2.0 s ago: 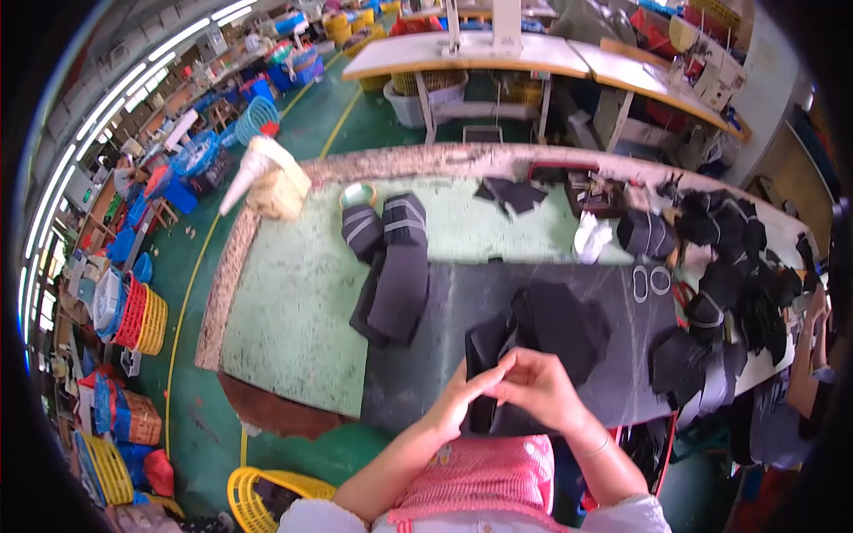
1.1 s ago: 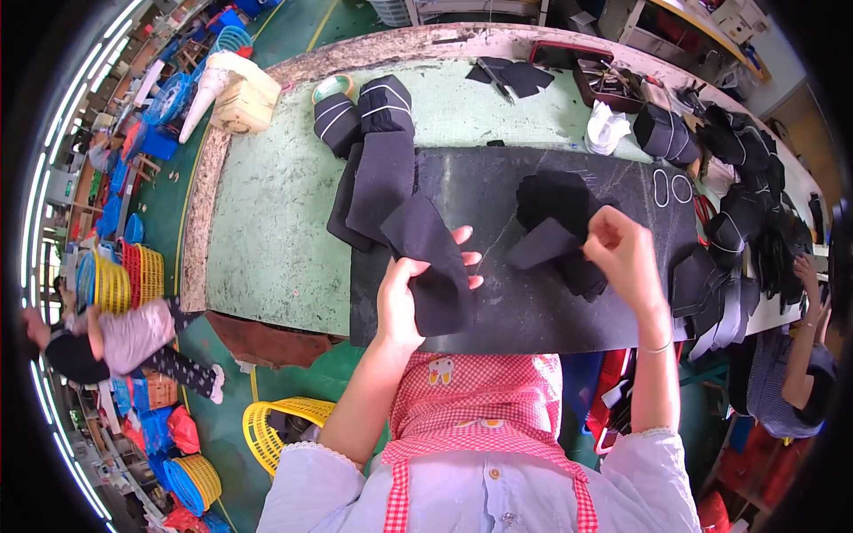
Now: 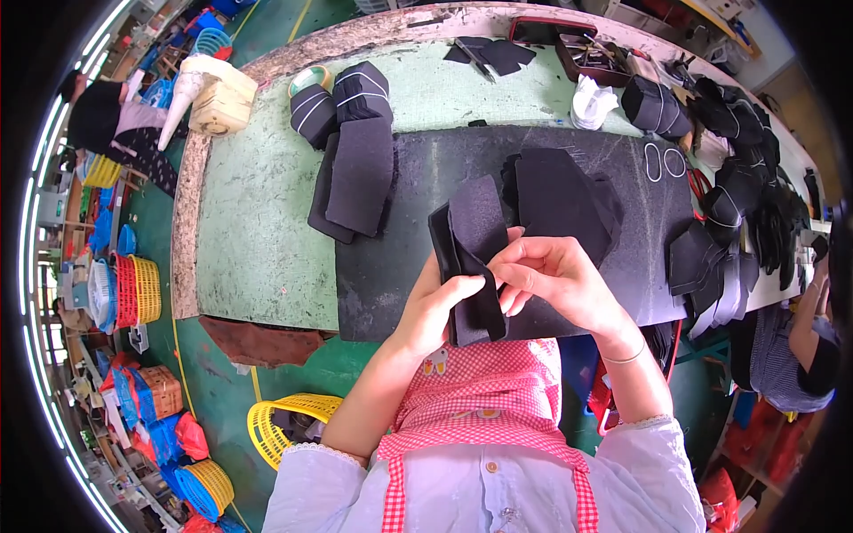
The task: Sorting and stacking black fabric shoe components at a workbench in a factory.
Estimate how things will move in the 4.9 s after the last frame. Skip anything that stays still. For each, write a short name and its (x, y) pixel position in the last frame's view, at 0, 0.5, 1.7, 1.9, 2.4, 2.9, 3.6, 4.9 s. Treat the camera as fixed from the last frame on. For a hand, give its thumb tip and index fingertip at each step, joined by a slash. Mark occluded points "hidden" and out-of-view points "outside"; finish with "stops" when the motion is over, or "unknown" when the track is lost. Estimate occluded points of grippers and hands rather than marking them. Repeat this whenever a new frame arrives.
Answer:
stack of black fabric pieces: (472, 256) (462, 259) (363, 253) (412, 245) (479, 242) (431, 254) (457, 255) (459, 232)
black fabric piece: hidden hidden hidden hidden hidden hidden (511, 234) (560, 204)
left hand: (476, 280)/(489, 236) (455, 277)/(461, 222) (352, 266)/(348, 232) (400, 256)/(394, 225) (470, 240)/(481, 232) (409, 227)/(448, 210) (449, 252)/(473, 229) (369, 235)/(447, 200)
right hand: (503, 273)/(492, 278) (510, 269)/(509, 272) (590, 214)/(589, 220) (593, 214)/(599, 212) (495, 260)/(510, 247) (583, 200)/(594, 194) (536, 239)/(546, 242) (448, 310)/(463, 271)

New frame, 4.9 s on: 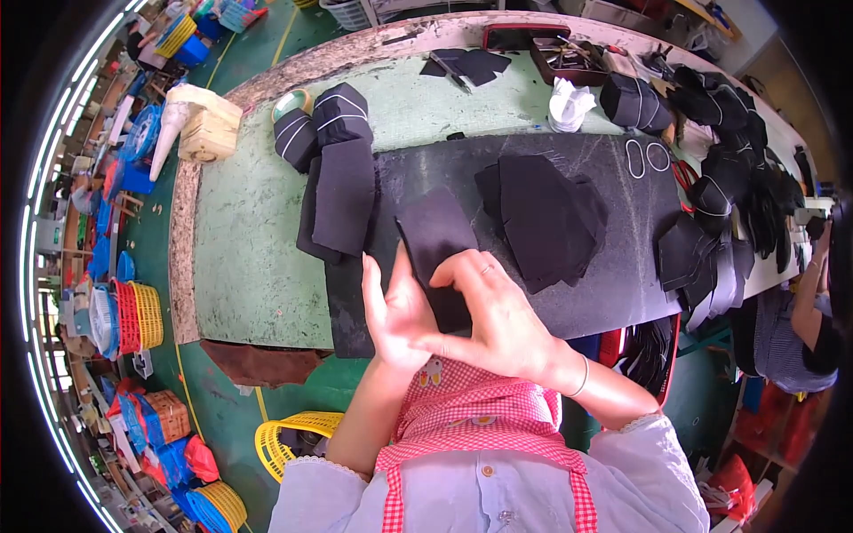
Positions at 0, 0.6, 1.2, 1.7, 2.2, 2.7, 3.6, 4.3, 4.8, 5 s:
stack of black fabric pieces: (440, 247) (448, 265) (458, 271) (458, 267) (453, 266) (448, 268) (445, 270) (444, 271) (437, 271) (399, 266)
left hand: (353, 256)/(427, 216) (447, 288)/(464, 241) (454, 309)/(477, 248) (437, 273)/(460, 231) (455, 282)/(469, 237) (451, 281)/(438, 212) (441, 289)/(421, 223) (436, 289)/(425, 220) (436, 274)/(437, 231) (393, 263)/(410, 223)
right hand: (434, 323)/(445, 285) (469, 299)/(466, 296) (475, 305)/(464, 305) (459, 312)/(464, 304) (469, 296)/(469, 287) (475, 294)/(480, 289) (476, 280)/(469, 275) (477, 283)/(479, 281) (475, 286)/(496, 269) (531, 229)/(546, 229)

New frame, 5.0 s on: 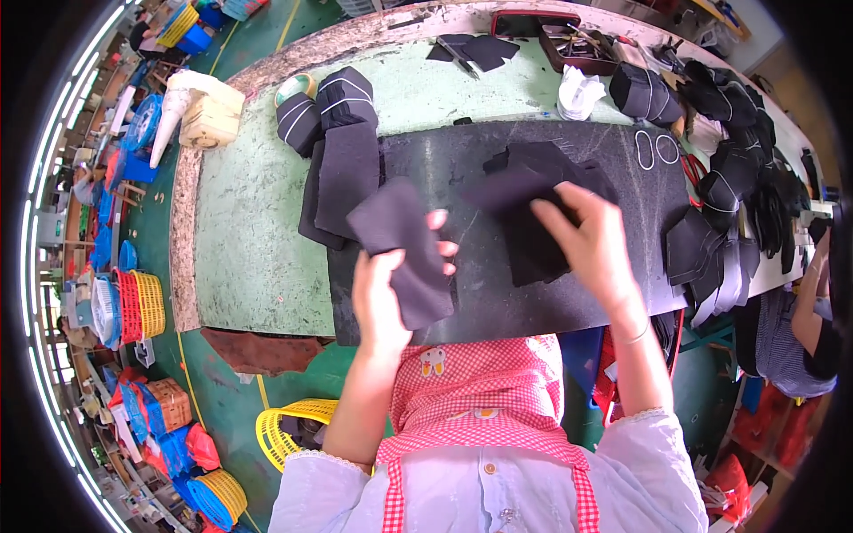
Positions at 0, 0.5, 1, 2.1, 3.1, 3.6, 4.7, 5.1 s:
stack of black fabric pieces: (404, 253) (466, 246) (469, 256) (450, 264) (451, 263) (472, 260) (461, 264) (431, 252)
black fabric piece: (517, 189) (547, 198) (547, 198) (547, 198) hidden hidden hidden hidden
left hand: (397, 250)/(415, 209) (452, 251)/(485, 215) (467, 283)/(485, 214) (449, 303)/(444, 189) (411, 235)/(446, 197) (461, 287)/(478, 205) (453, 258)/(444, 201) (404, 250)/(415, 209)
right hand: (539, 218)/(554, 218) (477, 286)/(475, 281) (482, 288)/(474, 289) (484, 287)/(487, 281) (475, 300)/(502, 260) (484, 289)/(475, 291) (500, 264)/(499, 259) (528, 234)/(529, 230)

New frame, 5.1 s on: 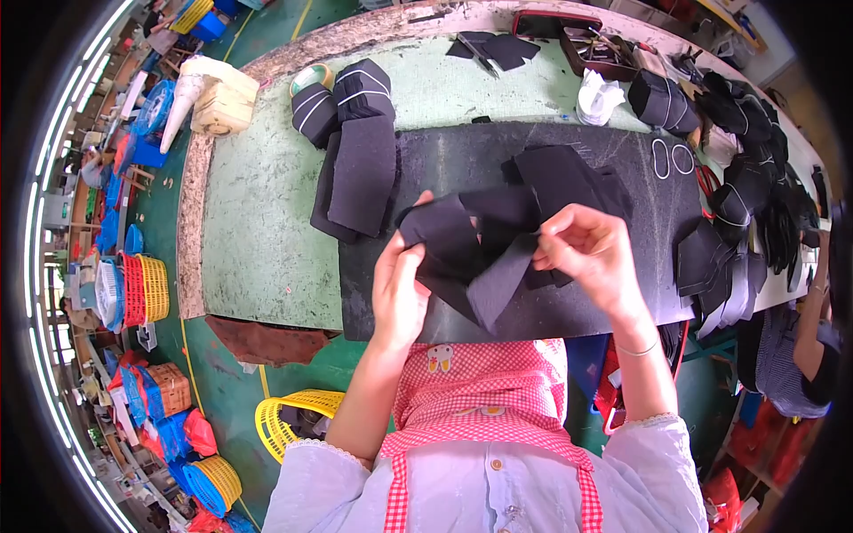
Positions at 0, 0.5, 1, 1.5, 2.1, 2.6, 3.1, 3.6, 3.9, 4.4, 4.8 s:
stack of black fabric pieces: (443, 253) (495, 243) (450, 236) (499, 254) (445, 223) (497, 239) (455, 216) (389, 222) (542, 206) hidden hidden
thick stack of black fabric pieces: (363, 176) (363, 176) (363, 176) (363, 176) (363, 176) (363, 176) (363, 176) (363, 176) (363, 176) (390, 178) (452, 267)
left hand: (415, 250)/(428, 209) (472, 248)/(478, 224) (415, 239)/(432, 213) (488, 248)/(485, 199) (425, 236)/(440, 236) (478, 243)/(482, 250) (435, 225)/(444, 239) (363, 201)/(372, 227) (520, 247)/(521, 234) (386, 203)/(365, 191) (370, 212)/(412, 243)
right hand: (542, 240)/(543, 236) (488, 268)/(504, 250) (529, 241)/(547, 220) (509, 247)/(511, 247) (564, 215)/(576, 204) (507, 243)/(512, 235) (546, 230)/(557, 222) (602, 209)/(606, 215) (545, 215)/(545, 211) (570, 194)/(583, 155) (472, 232)/(491, 231)

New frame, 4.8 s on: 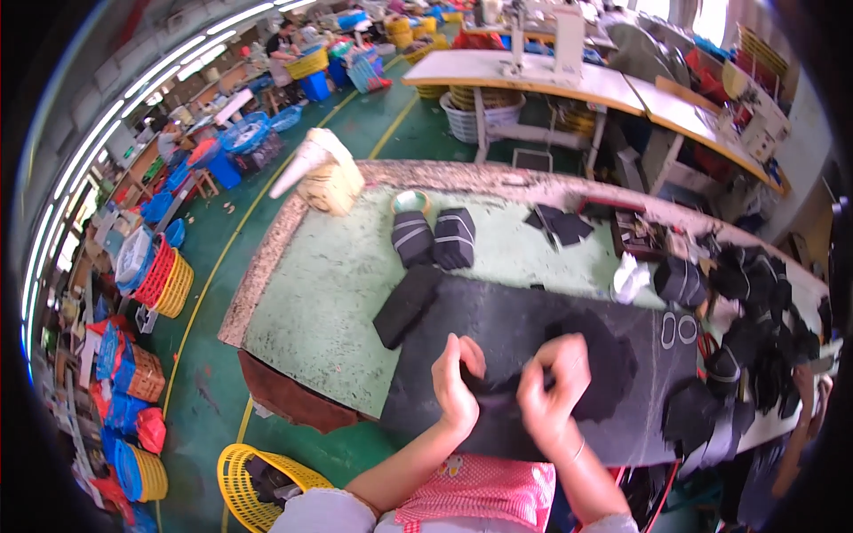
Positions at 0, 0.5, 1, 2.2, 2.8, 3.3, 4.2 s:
thick stack of black fabric pieces: (496, 389) (505, 388) (507, 368) (509, 372) (507, 370) (472, 368) (510, 371)
black fabric piece: hidden hidden hidden hidden hidden (526, 373) (588, 360)
left hand: (449, 334)/(472, 365) (472, 347)/(483, 387) (457, 317)/(476, 322) (518, 380)/(524, 363) (496, 394)/(521, 355) (461, 379)/(478, 343) (501, 393)/(527, 354)
right hand: (521, 367)/(534, 368) (521, 337)/(524, 350) (519, 381)/(530, 353) (519, 399)/(516, 395) (517, 396)/(513, 392) (553, 384)/(557, 384) (515, 406)/(514, 400)

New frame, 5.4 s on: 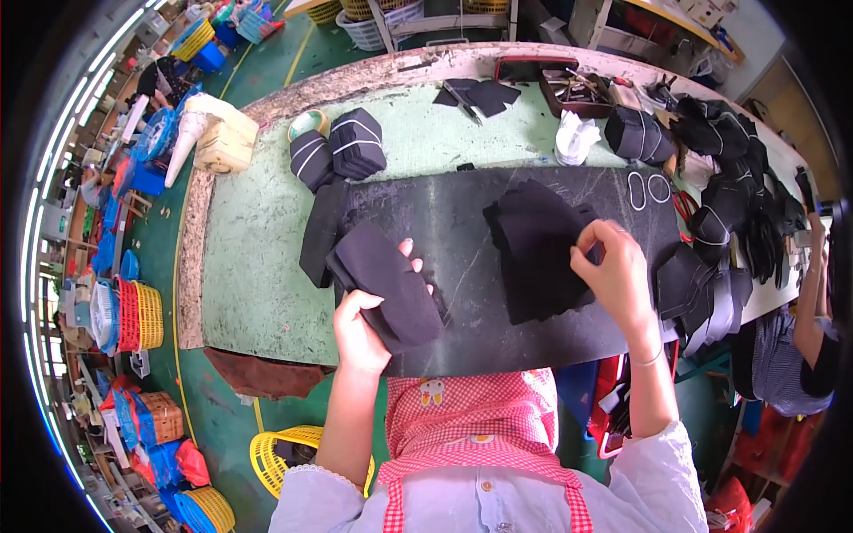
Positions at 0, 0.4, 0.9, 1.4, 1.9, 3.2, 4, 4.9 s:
thick stack of black fabric pieces: (386, 284) (415, 292) (470, 283) (469, 287) (405, 284) (398, 292) (431, 285) (468, 285)
left hand: (383, 299)/(399, 241) (407, 282)/(431, 254) (465, 288)/(482, 253) (469, 318)/(486, 252) (417, 299)/(427, 252) (397, 308)/(408, 248) (425, 298)/(441, 246) (462, 315)/(486, 247)
right hand: (569, 253)/(583, 250) (545, 256)/(560, 251) (486, 319)/(487, 315) (499, 316)/(498, 314) (562, 256)/(561, 258) (571, 250)/(571, 248) (538, 267)/(557, 255) (484, 320)/(480, 315)

